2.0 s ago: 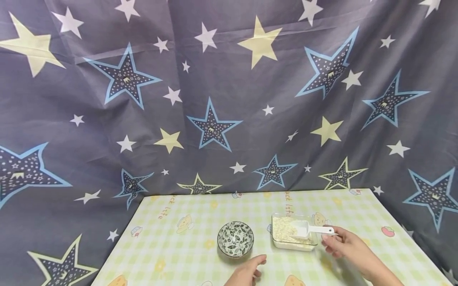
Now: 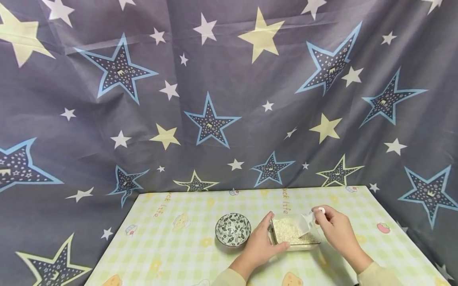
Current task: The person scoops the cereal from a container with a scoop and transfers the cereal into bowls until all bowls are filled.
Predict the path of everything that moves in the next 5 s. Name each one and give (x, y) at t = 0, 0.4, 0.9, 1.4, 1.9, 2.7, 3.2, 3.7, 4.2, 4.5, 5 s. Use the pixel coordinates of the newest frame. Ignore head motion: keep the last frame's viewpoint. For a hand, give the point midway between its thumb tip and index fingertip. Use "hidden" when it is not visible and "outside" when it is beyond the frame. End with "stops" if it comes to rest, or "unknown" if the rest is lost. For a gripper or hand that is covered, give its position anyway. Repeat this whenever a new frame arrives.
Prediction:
white plastic scoop: (308, 222) (306, 224) (308, 224) (311, 221) (314, 216) (310, 216) (305, 212) (295, 207) (276, 204) (264, 205) (252, 213)
left hand: (274, 226) (274, 226) (274, 226) (274, 226) (274, 226) (218, 226) stops
right hand: (307, 208) (311, 216) (314, 218) (320, 220) (325, 217) (322, 213) (317, 209) (306, 204) (289, 201) (277, 200) (261, 204)

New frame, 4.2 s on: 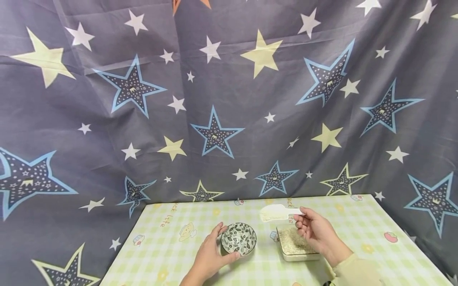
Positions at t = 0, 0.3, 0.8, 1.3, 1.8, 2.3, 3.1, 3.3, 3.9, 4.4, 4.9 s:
white plastic scoop: (281, 212) (269, 213) (256, 221) (254, 223) (254, 223) (255, 222) (254, 223) (253, 223) (251, 225) (245, 231) (242, 236)
right hand: (293, 209) (281, 208) (266, 212) (263, 211) (262, 211) (261, 210) (257, 212) (256, 213) (251, 216) (242, 227) (240, 236)

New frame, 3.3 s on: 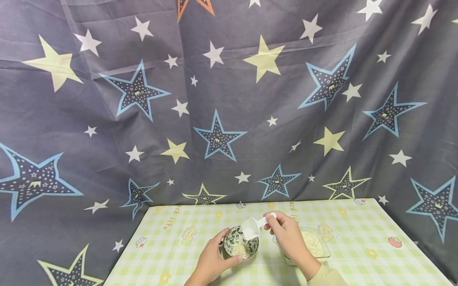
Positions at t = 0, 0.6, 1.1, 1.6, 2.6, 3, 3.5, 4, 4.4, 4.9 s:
white plastic scoop: (255, 226) (253, 228) (247, 233) (244, 238) (245, 239) (245, 237) (249, 236) (264, 227) (282, 227) (302, 224)
right hand: (259, 215) (253, 218) (244, 229) (242, 238) (242, 238) (243, 237) (248, 233) (266, 220) (287, 216) (307, 214)

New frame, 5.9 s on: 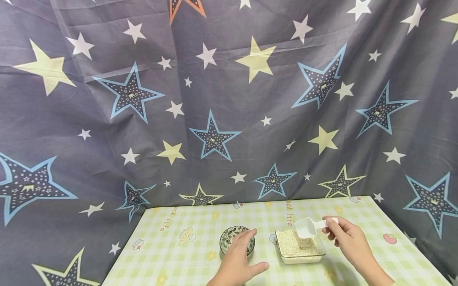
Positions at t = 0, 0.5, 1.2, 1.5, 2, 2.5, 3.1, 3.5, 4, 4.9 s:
white plastic scoop: (311, 226) (314, 229) (314, 230) (314, 230) (312, 233) (310, 235) (309, 236) (311, 237) (313, 233) (313, 226)
left hand: (256, 243) (273, 249) (279, 240) (277, 238) (277, 238) (278, 238) (278, 239) (278, 239) (278, 239) (273, 236)
right hand: (317, 217) (319, 219) (313, 222) (314, 222) (317, 224) (315, 228) (315, 230) (319, 230) (323, 230) (324, 227)

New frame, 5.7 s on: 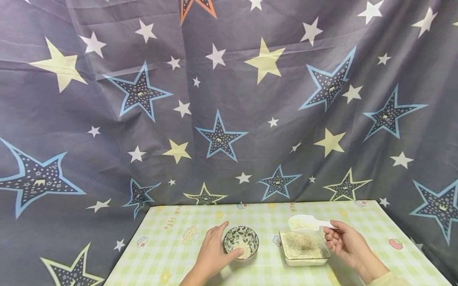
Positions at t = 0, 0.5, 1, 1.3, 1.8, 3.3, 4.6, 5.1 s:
white plastic scoop: (310, 223) (304, 222) (296, 221) (288, 220) (273, 219) (261, 217) (258, 220) (257, 221)
right hand: (321, 222) (316, 219) (307, 217) (299, 215) (285, 212) (271, 209) (266, 210) (263, 209)

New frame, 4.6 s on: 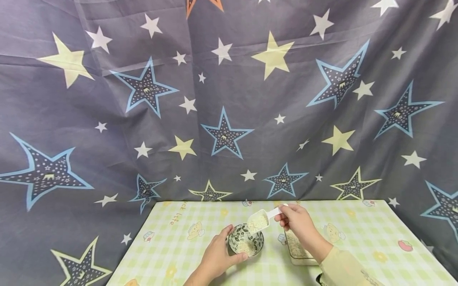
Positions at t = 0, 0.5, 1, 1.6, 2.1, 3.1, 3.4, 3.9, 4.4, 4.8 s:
white plastic scoop: (263, 218) (262, 219) (263, 219) (260, 220) (255, 226) (263, 223) (278, 217) (309, 217) (323, 223) (330, 231)
left hand: (234, 238) (234, 238) (234, 238) (234, 237) (234, 237) (235, 235) (245, 232) (271, 238) (283, 243) (287, 242)
right hand: (271, 209) (268, 208) (268, 207) (261, 209) (253, 222) (262, 219) (279, 211) (310, 210) (324, 216) (329, 221)

